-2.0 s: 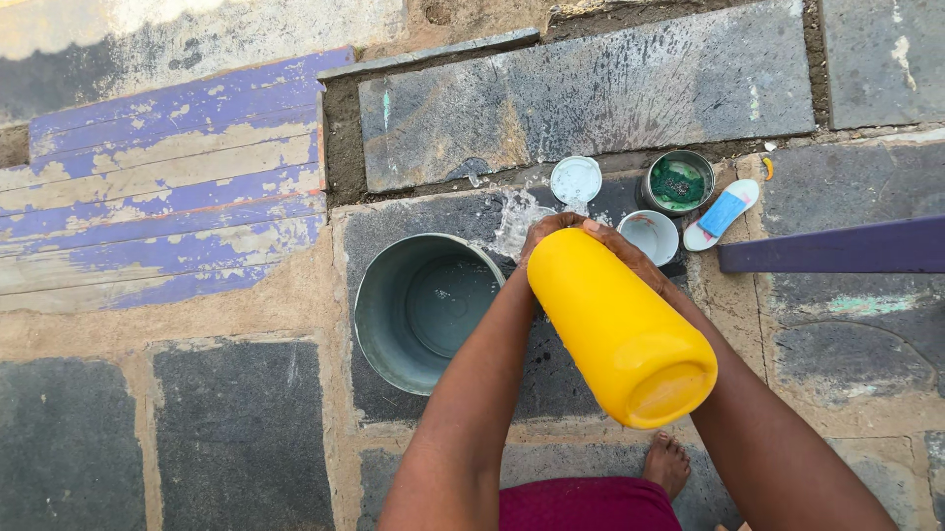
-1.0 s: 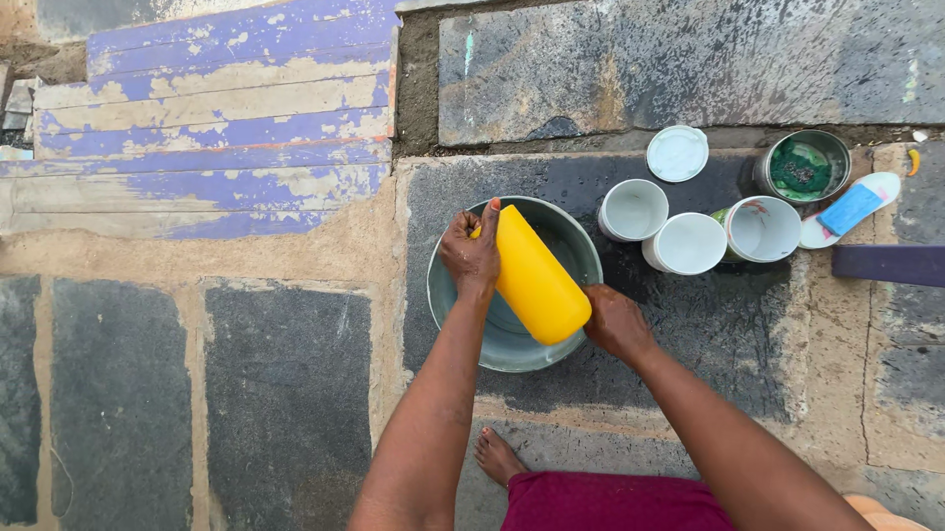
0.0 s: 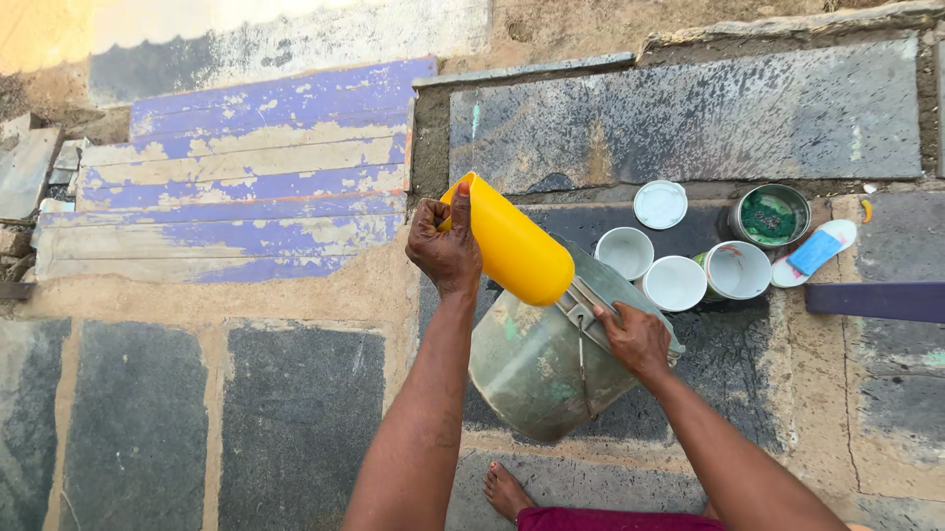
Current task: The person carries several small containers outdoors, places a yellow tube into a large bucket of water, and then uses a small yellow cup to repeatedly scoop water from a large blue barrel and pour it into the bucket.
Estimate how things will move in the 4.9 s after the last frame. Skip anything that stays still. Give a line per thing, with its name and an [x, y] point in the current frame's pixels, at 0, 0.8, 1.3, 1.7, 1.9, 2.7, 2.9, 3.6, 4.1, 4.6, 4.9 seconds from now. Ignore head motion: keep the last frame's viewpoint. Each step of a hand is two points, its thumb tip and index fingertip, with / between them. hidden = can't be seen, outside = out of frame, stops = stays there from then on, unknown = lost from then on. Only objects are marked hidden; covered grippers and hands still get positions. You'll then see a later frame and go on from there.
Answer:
yellow plastic mug: [509, 243] [585, 215] [457, 272] [430, 273] [486, 293] outside outside outside outside outside outside
large grey-green bucket: [561, 347] [549, 332] [605, 348] [604, 416] [635, 487] outside outside outside outside outside outside
left hand: [462, 185]/[449, 228] [566, 138]/[520, 191] [410, 165]/[373, 221] [386, 163]/[349, 221] [474, 197]/[420, 239] [348, 455]/[330, 455] outside outside outside outside outside
right hand: [594, 304]/[611, 304] [655, 249]/[639, 274] [589, 292]/[614, 283] [552, 379]/[597, 361] [564, 421]/[628, 387] outside outside outside outside outside outside

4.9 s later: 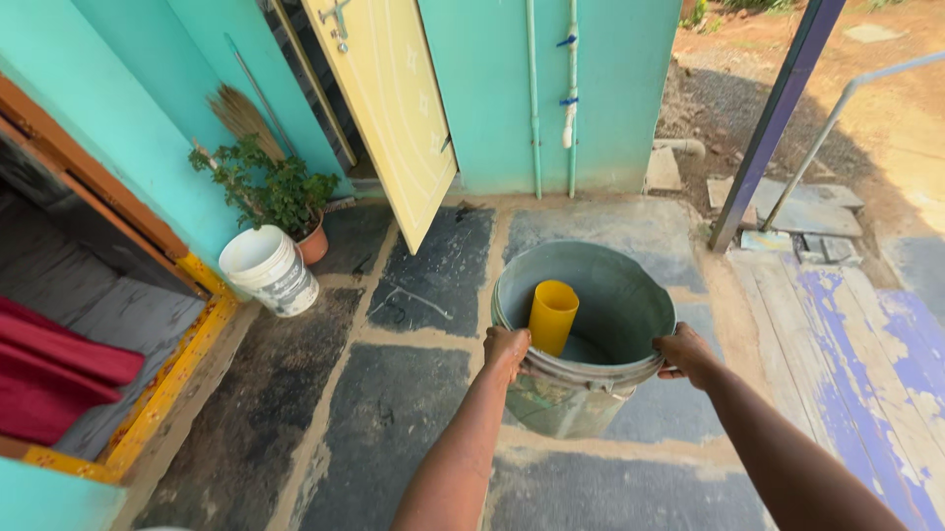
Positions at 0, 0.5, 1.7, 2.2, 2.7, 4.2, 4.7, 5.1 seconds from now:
yellow plastic mug: [552, 317] [539, 219] [513, 122] [513, 127] [534, 156] [567, 170] stops
large grey-green bucket: [580, 338] [558, 234] [520, 132] [520, 136] [536, 169] [566, 187] stops
left hand: [526, 335]/[501, 336] [515, 230]/[515, 241] [492, 131]/[490, 140] [494, 135]/[489, 144] [511, 168]/[505, 174] [543, 187]/[539, 185] [576, 104]/[571, 88] [581, 102]/[578, 103]
right hand: [654, 334]/[662, 333] [618, 223]/[623, 227] [556, 121]/[562, 131] [555, 133]/[559, 142] [562, 174]/[567, 180] [584, 196]/[595, 199] [568, 123]/[578, 122] [568, 124]/[577, 122]

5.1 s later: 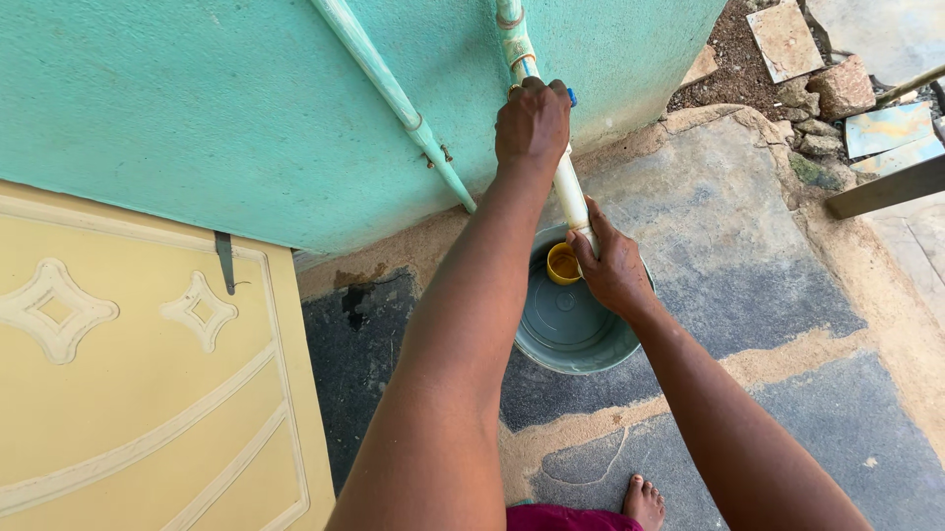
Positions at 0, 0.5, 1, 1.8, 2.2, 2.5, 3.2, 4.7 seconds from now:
blue two-winged tap handle: [569, 97] hidden hidden hidden hidden [529, 75] hidden [531, 108]
left hand: [558, 97]/[544, 100] [551, 78]/[542, 100] [535, 81]/[525, 100] [537, 75]/[534, 105] [540, 83]/[517, 99] [542, 77]/[534, 96] [553, 72]/[536, 85] [520, 299]/[484, 284]
right hand: [569, 235]/[586, 197] [570, 236]/[586, 200] [570, 236]/[586, 199] [673, 220]/[642, 223] [663, 281]/[637, 290] [625, 287]/[613, 296] [599, 275]/[591, 279] [629, 334]/[661, 310]

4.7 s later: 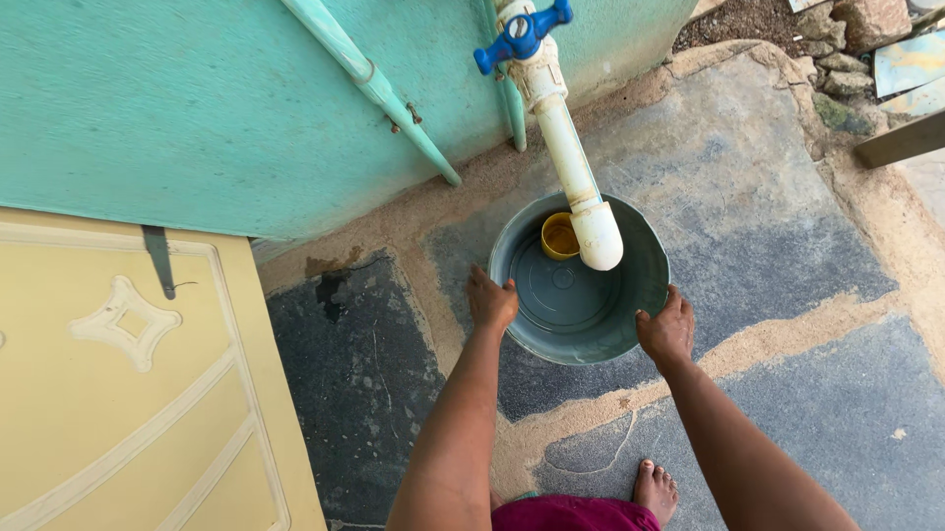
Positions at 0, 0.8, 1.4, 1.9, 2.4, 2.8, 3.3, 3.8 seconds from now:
yellow plastic mug: [560, 236] [560, 235] [617, 326] [851, 390] hidden hidden hidden hidden
large grey-green bucket: [579, 279] [580, 280] [638, 363] [837, 409] outside hidden hidden hidden
left hand: [511, 279]/[469, 264] [524, 313]/[484, 279] [547, 380]/[526, 372] [672, 402]/[632, 406] outside unknown
right hand: [640, 314]/[676, 284] [658, 311]/[674, 276] [756, 375]/[755, 332] outside outside unknown

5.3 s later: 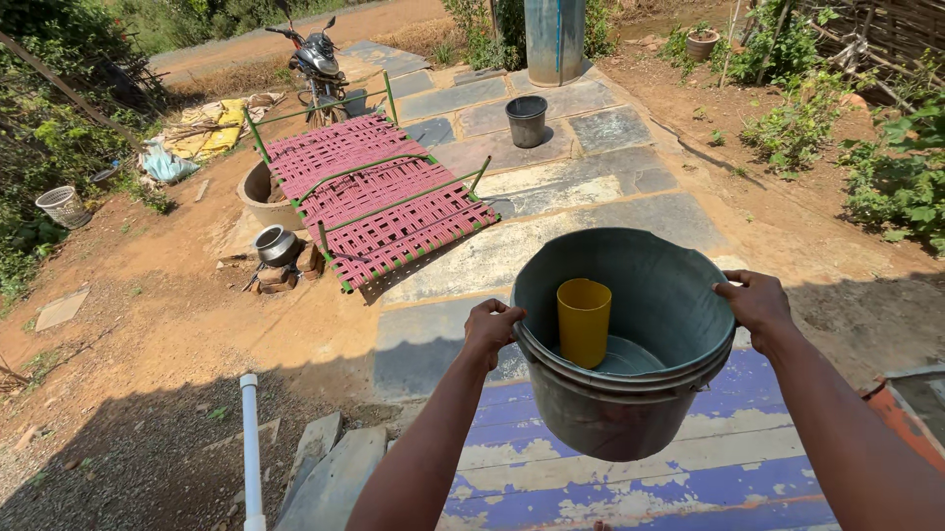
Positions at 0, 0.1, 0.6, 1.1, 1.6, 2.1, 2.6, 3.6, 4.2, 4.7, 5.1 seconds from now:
yellow plastic mug: [583, 322] [592, 307] [611, 228] [621, 208] [590, 190] [611, 183] [651, 161] [608, 169] [596, 157] [589, 123] [562, 113]
large grey-green bucket: [623, 342] [627, 325] [644, 244] [649, 222] [613, 202] [633, 194] [673, 171] [624, 178] [610, 165] [602, 128] [574, 118]
left hand: [522, 313]/[511, 320] [532, 294]/[522, 301] [561, 229]/[553, 234] [575, 197]/[568, 202] [551, 181]/[545, 187] [574, 175]/[569, 180] [613, 158]/[609, 162] [576, 166]/[572, 169] [566, 151]/[563, 154] [564, 130]/[560, 131] [538, 112]/[535, 114]
right hand: [715, 288]/[717, 279] [717, 272]/[719, 266] [721, 208]/[723, 201] [725, 183]/[728, 181] [675, 165]/[679, 163] [692, 160]/[695, 160] [730, 141]/[731, 138] [668, 145]/[667, 143] [647, 133]/[647, 133] [632, 103]/[632, 102] [602, 93]/[603, 93]

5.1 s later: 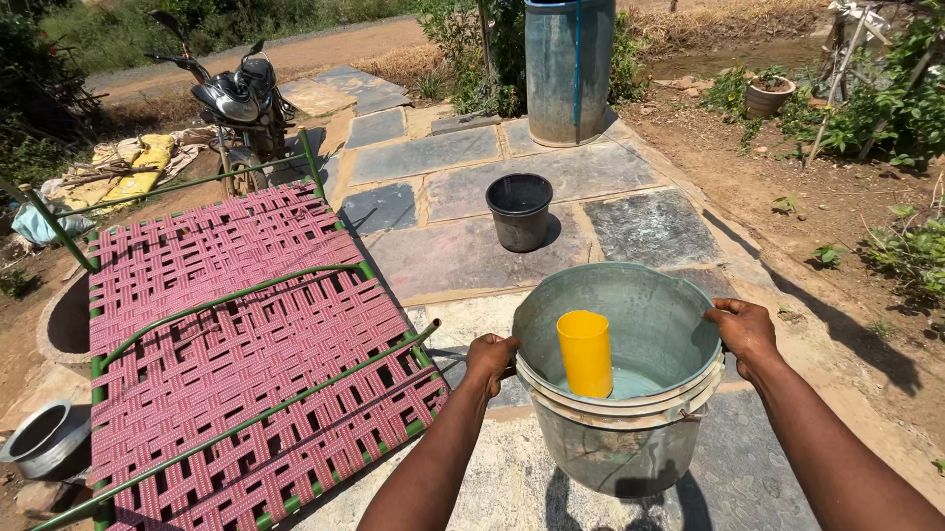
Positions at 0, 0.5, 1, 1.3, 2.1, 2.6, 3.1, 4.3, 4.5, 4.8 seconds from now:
yellow plastic mug: [585, 354] [554, 250] [516, 173] [491, 151] [464, 99] [443, 82] [424, 57] [468, 23] [473, 17] [484, 16]
large grey-green bucket: [619, 378] [581, 264] [540, 181] [511, 159] [480, 104] [457, 84] [435, 61] [475, 26] [480, 21] [490, 19]
left hand: [516, 339]/[506, 345] [502, 238]/[495, 243] [476, 175]/[469, 181] [452, 146]/[447, 151] [432, 96]/[428, 100] [416, 83]/[414, 87] [401, 58]/[398, 61] [448, 22]/[446, 25] [454, 19]/[453, 21] [465, 16]/[463, 18]
right hand: [707, 311]/[706, 305] [655, 221]/[659, 216] [591, 144]/[593, 140] [554, 120]/[556, 120] [512, 75]/[513, 73] [484, 58]/[485, 57] [465, 45]/[467, 44] [500, 11]/[503, 11] [505, 8]/[508, 8] [514, 10]/[518, 9]

